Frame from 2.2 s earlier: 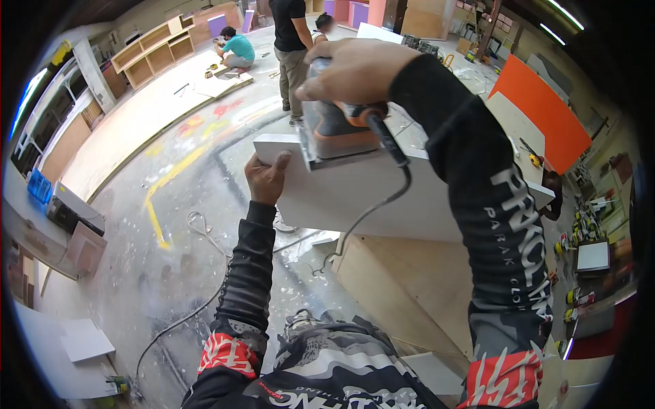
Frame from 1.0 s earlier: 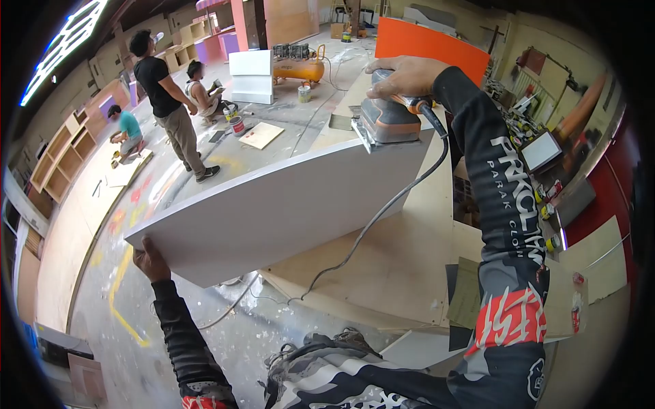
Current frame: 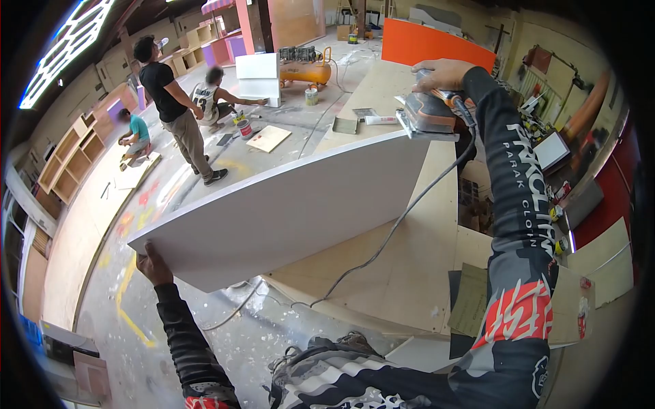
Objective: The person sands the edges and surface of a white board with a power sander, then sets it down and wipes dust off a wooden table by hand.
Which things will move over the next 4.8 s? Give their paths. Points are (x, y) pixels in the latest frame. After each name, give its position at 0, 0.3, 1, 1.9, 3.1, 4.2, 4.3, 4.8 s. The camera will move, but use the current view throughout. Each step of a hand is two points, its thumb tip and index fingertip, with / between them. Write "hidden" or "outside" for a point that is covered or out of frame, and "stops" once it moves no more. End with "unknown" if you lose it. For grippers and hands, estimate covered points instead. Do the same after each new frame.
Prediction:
gray and orange power sander: (429, 108) (394, 108) (361, 117) (414, 110) (216, 155) (401, 115) (394, 114) (421, 112)
white board: (297, 213) (290, 211) (288, 215) (286, 212) (259, 216) (286, 211) stops
left hand: (146, 242)/(151, 237) (142, 241)/(147, 236) (143, 241)/(148, 238) (143, 242)/(147, 238) (151, 224)/(152, 224) (153, 233)/(156, 233) stops
right hand: (414, 91)/(414, 68) (376, 91)/(375, 68) (338, 100)/(344, 76) (399, 93)/(399, 71) (185, 147)/(194, 121) (393, 95)/(393, 71) (384, 96)/(383, 72) (414, 95)/(413, 73)

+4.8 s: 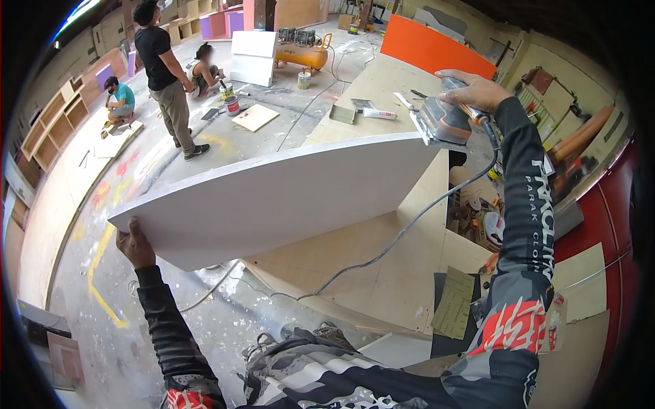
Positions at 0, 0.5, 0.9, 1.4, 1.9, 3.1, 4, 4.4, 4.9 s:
gray and orange power sander: (445, 116) (347, 107) (389, 110) (439, 113) (361, 102) (64, 169) (366, 98) (323, 99) (298, 102)
white board: (287, 200) (284, 198) (286, 200) (287, 202) (278, 200) (218, 211) (258, 202) stops
left hand: (130, 218)/(135, 216) (132, 212)/(134, 211) (132, 216)/(135, 214) (133, 222)/(136, 220) (131, 214)/(136, 212) (136, 204)/(127, 203) (137, 212)/(135, 212) stops
right hand: (444, 98)/(442, 75) (330, 84)/(327, 53) (382, 86)/(379, 59) (433, 92)/(436, 74) (347, 78)/(345, 49) (25, 169)/(49, 119) (404, 88)/(344, 45) (383, 71)/(297, 56) (363, 71)/(270, 59)

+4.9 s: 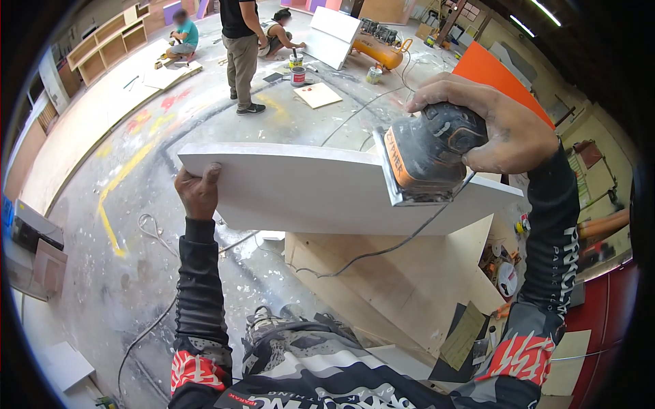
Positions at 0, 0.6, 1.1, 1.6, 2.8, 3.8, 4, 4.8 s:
gray and orange power sander: (429, 153) (437, 153) (427, 151) (410, 146) (451, 151) (468, 158) (492, 166) (417, 130)
left hand: (216, 163)/(210, 160) (216, 164)/(210, 159) (217, 160)/(210, 156) (222, 159)/(214, 156) (225, 160)/(218, 157) (218, 158)/(213, 156) (222, 158)/(215, 156) (228, 147)/(223, 145)
right hand: (479, 154)/(421, 108) (484, 154)/(430, 109) (482, 156)/(420, 108) (462, 145)/(395, 96) (497, 150)/(449, 111) (511, 162)/(467, 118) (528, 177)/(497, 136) (477, 134)/(404, 85)

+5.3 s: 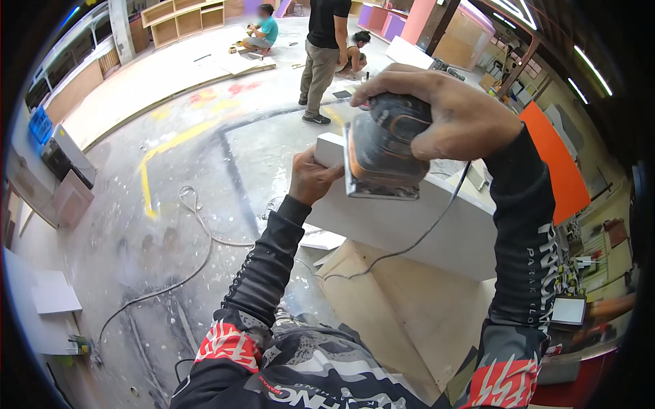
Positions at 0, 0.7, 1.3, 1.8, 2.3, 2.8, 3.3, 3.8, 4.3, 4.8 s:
gray and orange power sander: (387, 146) (366, 165) (481, 203) (511, 228) (503, 226) (501, 221) (502, 218) (503, 217) (504, 218) (489, 204)
white board: (401, 213) (411, 241) (414, 219) (419, 226) (417, 228) (419, 227) (417, 227) (420, 228) (420, 228) (422, 233)
left hand: (347, 162)/(339, 151) (346, 181)/(342, 167) (350, 174)/(341, 164) (342, 176)/(332, 169) (339, 175)/(328, 169) (345, 173)/(333, 168) (342, 174)/(331, 167) (346, 174)/(335, 168) stops
right hand: (430, 141)/(371, 104) (415, 154)/(341, 103) (512, 210)/(482, 163) (534, 238)/(518, 200) (528, 234)/(510, 197) (526, 232)/(508, 191) (526, 226)/(508, 187) (525, 222)/(509, 185) (527, 222)/(510, 186) (515, 208)/(491, 165)

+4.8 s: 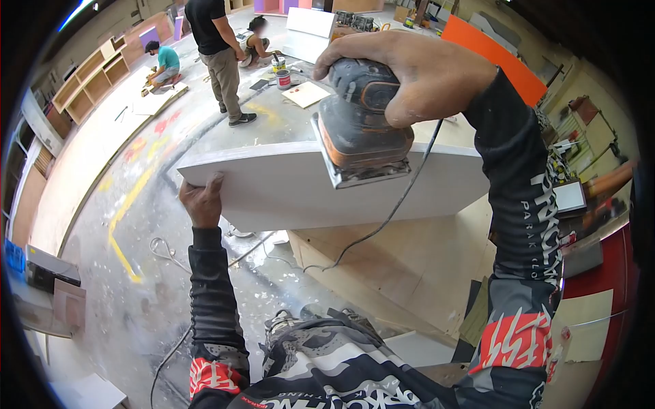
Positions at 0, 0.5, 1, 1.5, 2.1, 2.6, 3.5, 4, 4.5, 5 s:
gray and orange power sander: (362, 123) (436, 132) (405, 124) (442, 129) (416, 117) (418, 111) (429, 111) (479, 132) (388, 99) (242, 113)
white board: (334, 191) (334, 188) (336, 188) (335, 183) (325, 179) (327, 175) (332, 173) (334, 179) (334, 172) (319, 174)
left hand: (219, 172)/(211, 169) (220, 175)/(213, 173) (222, 172)/(214, 169) (226, 169)/(219, 166) (228, 166)/(220, 161) (232, 161)/(225, 157) (237, 157)/(229, 155) (239, 165)/(229, 160) (237, 154)/(229, 151) (237, 156)/(227, 150)
right hand: (407, 109)/(340, 72) (474, 128)/(429, 89) (436, 115)/(384, 73) (468, 120)/(440, 76) (429, 98)/(410, 61) (424, 84)/(416, 52) (436, 87)/(429, 59) (485, 115)/(483, 92) (391, 74)/(389, 46) (208, 89)/(237, 57)

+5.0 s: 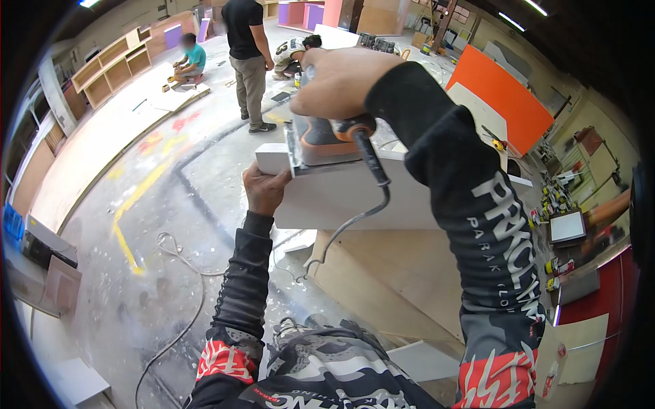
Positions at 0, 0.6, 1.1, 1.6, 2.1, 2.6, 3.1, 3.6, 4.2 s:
gray and orange power sander: (325, 131) (341, 112) (299, 109) (295, 118) (448, 137) (508, 160) (510, 164) (494, 160) (490, 160)
white board: (368, 194) (362, 185) (354, 180) (354, 186) (378, 191) (394, 195) (391, 196) stops
left hand: (293, 167)/(283, 160) (298, 157)/(288, 147) (296, 154)/(286, 143) (298, 159)/(287, 150) (290, 163)/(282, 158) (275, 168)/(266, 163) (269, 169)/(262, 167) (268, 168)/(262, 167) (263, 166)/(256, 163)
right hand: (303, 102)/(321, 76) (324, 81)/(343, 56) (288, 73)/(297, 65) (272, 86)/(302, 66) (451, 116)/(450, 93) (517, 146)/(515, 124) (520, 150)/(517, 127) (499, 143)/(494, 119) (494, 142)/(490, 118)

